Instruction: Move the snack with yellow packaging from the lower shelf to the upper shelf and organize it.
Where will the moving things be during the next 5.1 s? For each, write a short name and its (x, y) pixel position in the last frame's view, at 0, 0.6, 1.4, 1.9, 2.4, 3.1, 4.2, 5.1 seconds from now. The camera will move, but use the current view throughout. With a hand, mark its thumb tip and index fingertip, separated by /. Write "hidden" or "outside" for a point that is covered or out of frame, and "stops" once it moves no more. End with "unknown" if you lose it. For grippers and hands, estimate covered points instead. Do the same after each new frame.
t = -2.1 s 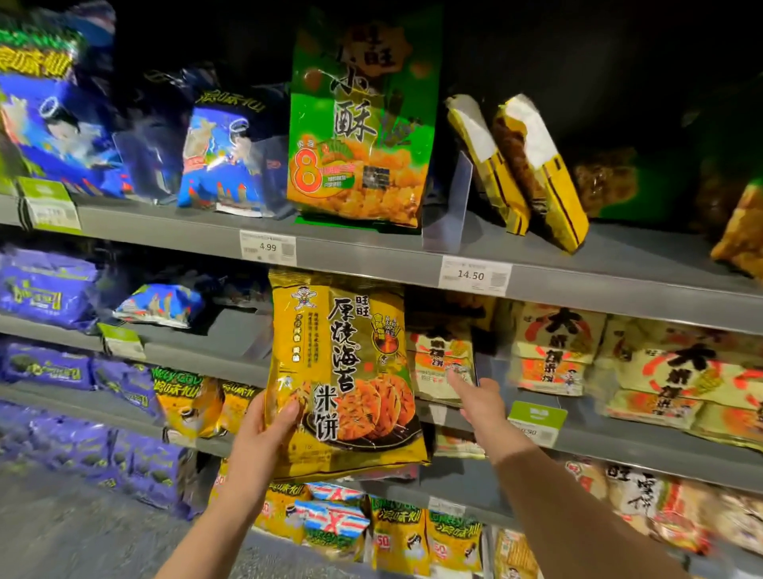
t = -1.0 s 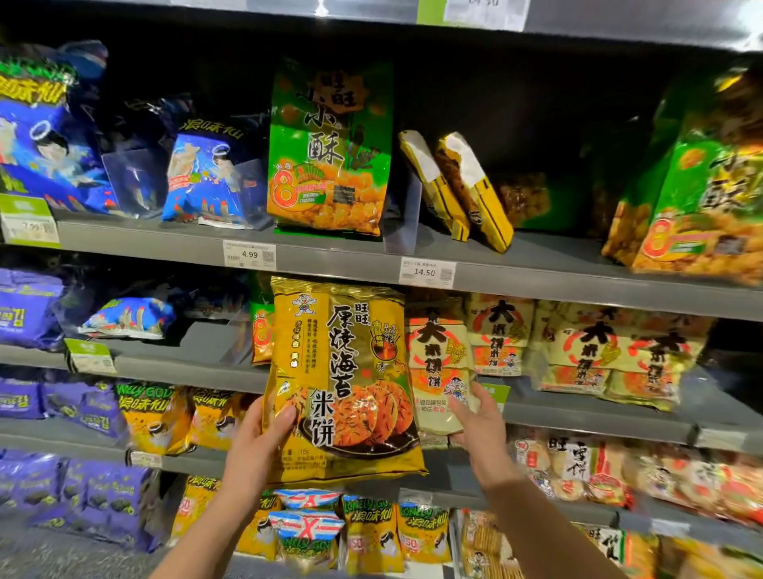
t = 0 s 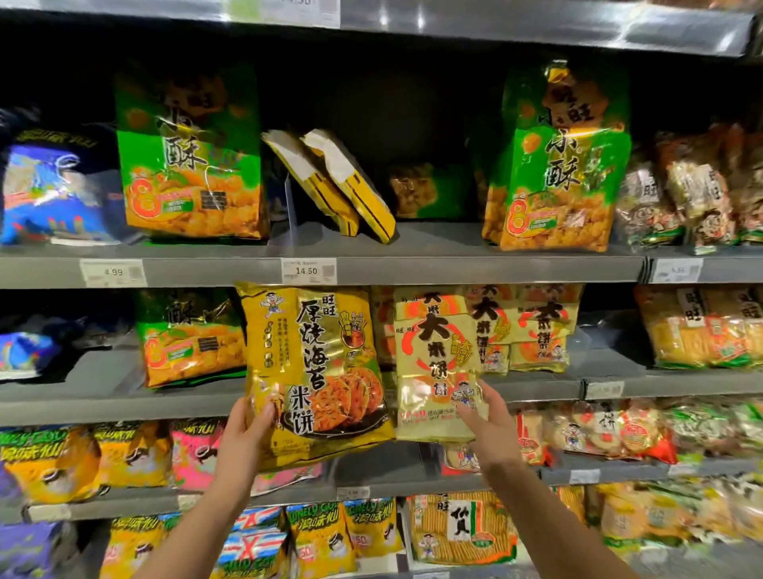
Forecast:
yellow seaweed rice cracker bag: (314, 370) (324, 331) (324, 331) (324, 328) (323, 322) stops
pale yellow rice cracker pack: (436, 364) (421, 348) (430, 357) (429, 356) (429, 360) (422, 347) (413, 333) (408, 335)
left hand: (271, 401)/(272, 385) (291, 347)/(283, 330) (328, 374)/(299, 336) (323, 369)/(313, 339) (339, 363)/(331, 356) (370, 378)/(366, 354) (386, 376)/(394, 342) (385, 374)/(395, 347)
right hand: (459, 401)/(473, 378) (439, 386)/(448, 360) (435, 395)/(441, 363) (436, 394)/(443, 366) (434, 396)/(447, 372) (425, 373)/(441, 352) (418, 380)/(413, 362) (413, 379)/(414, 355)

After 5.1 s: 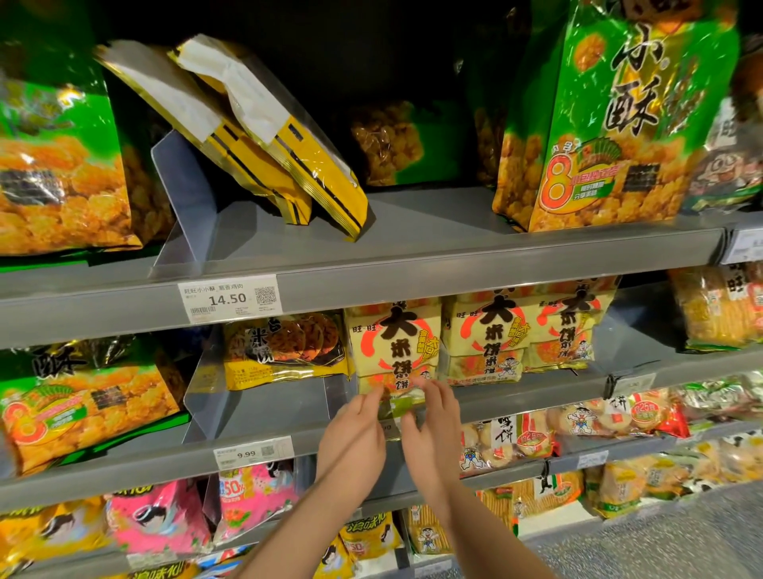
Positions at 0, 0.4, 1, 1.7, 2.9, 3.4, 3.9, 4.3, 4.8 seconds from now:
pale yellow rice cracker pack: (336, 455) (336, 455) (336, 455) (335, 413) (337, 455) (345, 494) outside outside (606, 506)
pale yellow rice cracker pack: hidden hidden (400, 441) (390, 399) (392, 444) (403, 480) (448, 566) outside (707, 446)
left hand: (371, 413)/(381, 372) (378, 429)/(379, 408) (344, 469)/(337, 465) (346, 444)/(321, 445) (351, 477)/(320, 461) (349, 518)/(325, 500) outside outside outside/(520, 512)
right hand: (409, 412)/(408, 379) (411, 419)/(402, 395) (377, 458)/(373, 456) (383, 427)/(408, 428) (376, 482)/(412, 442) (404, 495)/(421, 481) outside/(487, 565) outside outside/(750, 449)

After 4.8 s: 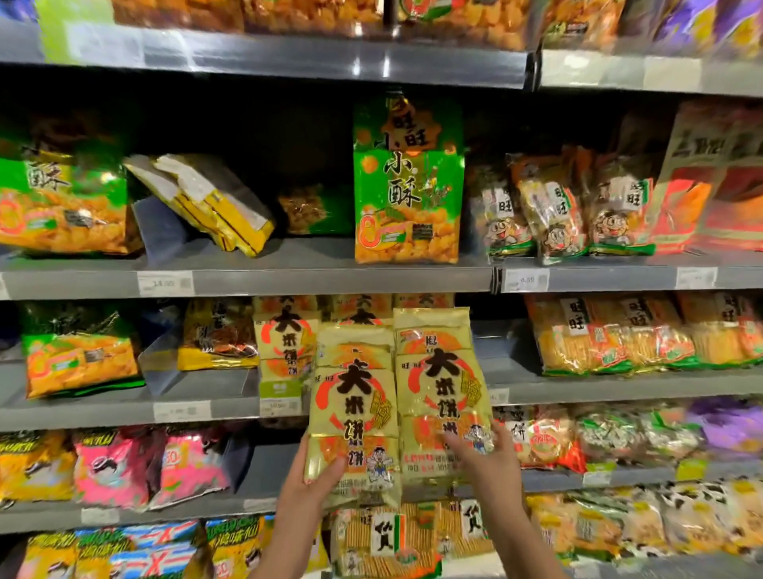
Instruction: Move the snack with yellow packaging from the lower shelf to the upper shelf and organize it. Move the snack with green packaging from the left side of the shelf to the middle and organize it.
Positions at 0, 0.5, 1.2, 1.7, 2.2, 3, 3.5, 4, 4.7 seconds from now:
pale yellow rice cracker pack: (354, 418) (362, 346) stops
pale yellow rice cracker pack: (441, 396) (433, 341) (430, 341) (432, 344) (432, 340) stops
left hand: (346, 459)/(311, 424) (360, 371)/(328, 344) (360, 365)/(324, 351) (357, 376)/(351, 400) (363, 364)/(357, 375) (370, 373)/(368, 390) (377, 380)/(381, 386) (278, 383)/(285, 380) (35, 397)/(40, 400)
right hand: (441, 431)/(484, 408) (430, 362)/(463, 345) (418, 360)/(454, 353) (428, 375)/(435, 390) (430, 348)/(434, 363) (431, 358)/(446, 382) (429, 365)/(436, 376) (339, 354)/(336, 356) (87, 387)/(103, 382)

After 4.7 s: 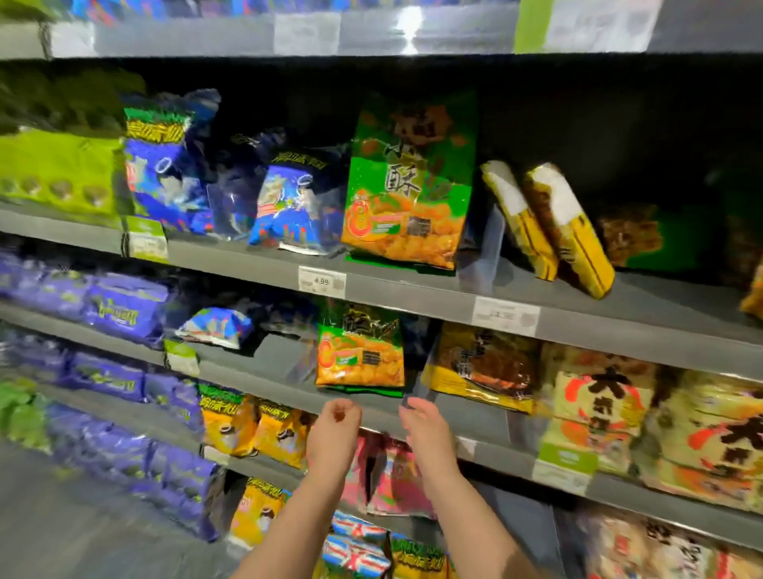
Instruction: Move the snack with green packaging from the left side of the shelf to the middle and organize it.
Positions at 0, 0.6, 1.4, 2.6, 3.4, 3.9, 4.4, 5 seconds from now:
green snack bag: (361, 349) (356, 356) (350, 368) (754, 371) (754, 195) (726, 212) (729, 221) (743, 218)
left hand: (354, 404)/(356, 407) (334, 373)/(314, 374) (310, 390)/(299, 398) (611, 492)/(568, 449) (634, 255)/(630, 267) (620, 272)/(613, 285) (627, 282)/(616, 295) (645, 225)/(639, 239)
right hand: (397, 407)/(401, 400) (388, 368)/(393, 376) (383, 405)/(377, 419) outside outside outside outside outside

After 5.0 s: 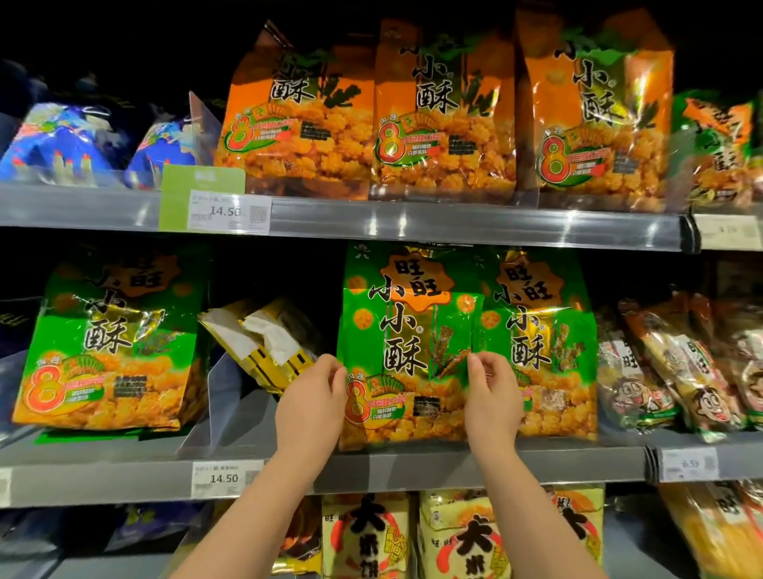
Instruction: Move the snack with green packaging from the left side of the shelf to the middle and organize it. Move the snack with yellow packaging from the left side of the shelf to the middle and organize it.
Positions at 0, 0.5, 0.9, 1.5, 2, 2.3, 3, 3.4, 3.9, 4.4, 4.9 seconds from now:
yellow seaweed rice cracker bag: (242, 346) (242, 346) (242, 346) (243, 350) (260, 352) (262, 350) (245, 344) (211, 356) (195, 377) (246, 379) (270, 537)
yellow seaweed rice cracker bag: (284, 343) (284, 343) (284, 343) (287, 347) (288, 349) (287, 346) (288, 342) (255, 356) (241, 372) (302, 370) outside
left hand: (340, 363)/(340, 375) (337, 367)/(340, 379) (286, 387)/(286, 401) (269, 395)/(253, 372) (287, 390)/(286, 401) (278, 391)/(281, 398) (268, 396)/(251, 379) (254, 407)/(210, 403) (201, 443)/(170, 444) (246, 480)/(237, 400) outside
right hand: (474, 354)/(469, 356) (489, 361)/(476, 363) (357, 394)/(353, 391) (284, 406)/(288, 375) (285, 398)/(302, 378) (285, 396)/(302, 371) (272, 398)/(307, 373) (223, 405)/(266, 372) (268, 425)/(267, 437) (283, 422)/(311, 396) outside

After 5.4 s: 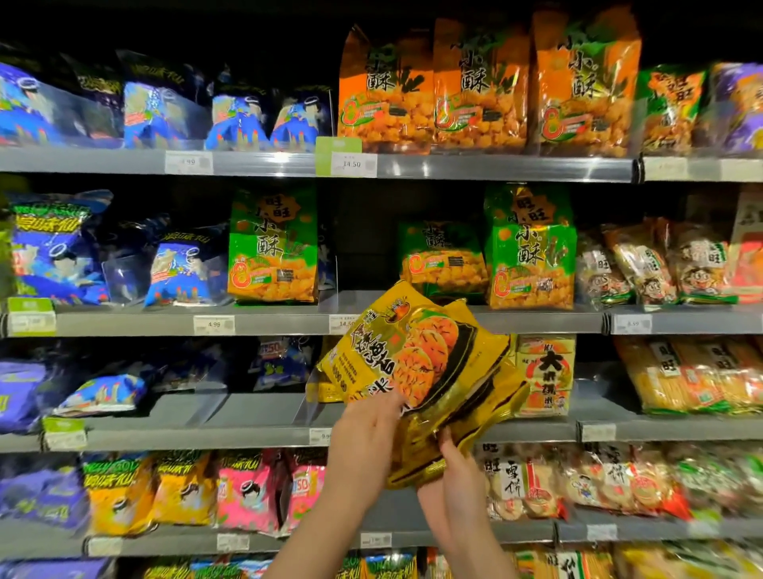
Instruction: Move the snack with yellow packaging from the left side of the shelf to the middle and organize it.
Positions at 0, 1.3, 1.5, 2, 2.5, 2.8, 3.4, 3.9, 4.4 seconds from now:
yellow seaweed rice cracker bag: (399, 358) (308, 418) (294, 398) (318, 408) (338, 404) (346, 381) (357, 379) stops
yellow seaweed rice cracker bag: (471, 406) (400, 452) (385, 455) (397, 453) (415, 461) (415, 454) (398, 463) (394, 456) (393, 450)
left hand: (409, 398)/(420, 404) (268, 427)/(235, 375) (262, 413)/(231, 365) (293, 425)/(267, 381) (317, 411)/(299, 374) (327, 380)/(309, 347) (339, 376)/(326, 373) (348, 408)/(340, 383) (360, 400)/(354, 394)
right hand: (436, 429)/(426, 409) (376, 491)/(369, 470) (389, 477)/(386, 461) (407, 456)/(399, 451) (425, 435)/(422, 440) (434, 442)/(435, 450) (421, 452)/(419, 456) (420, 444)/(416, 449) (418, 437)/(416, 442)

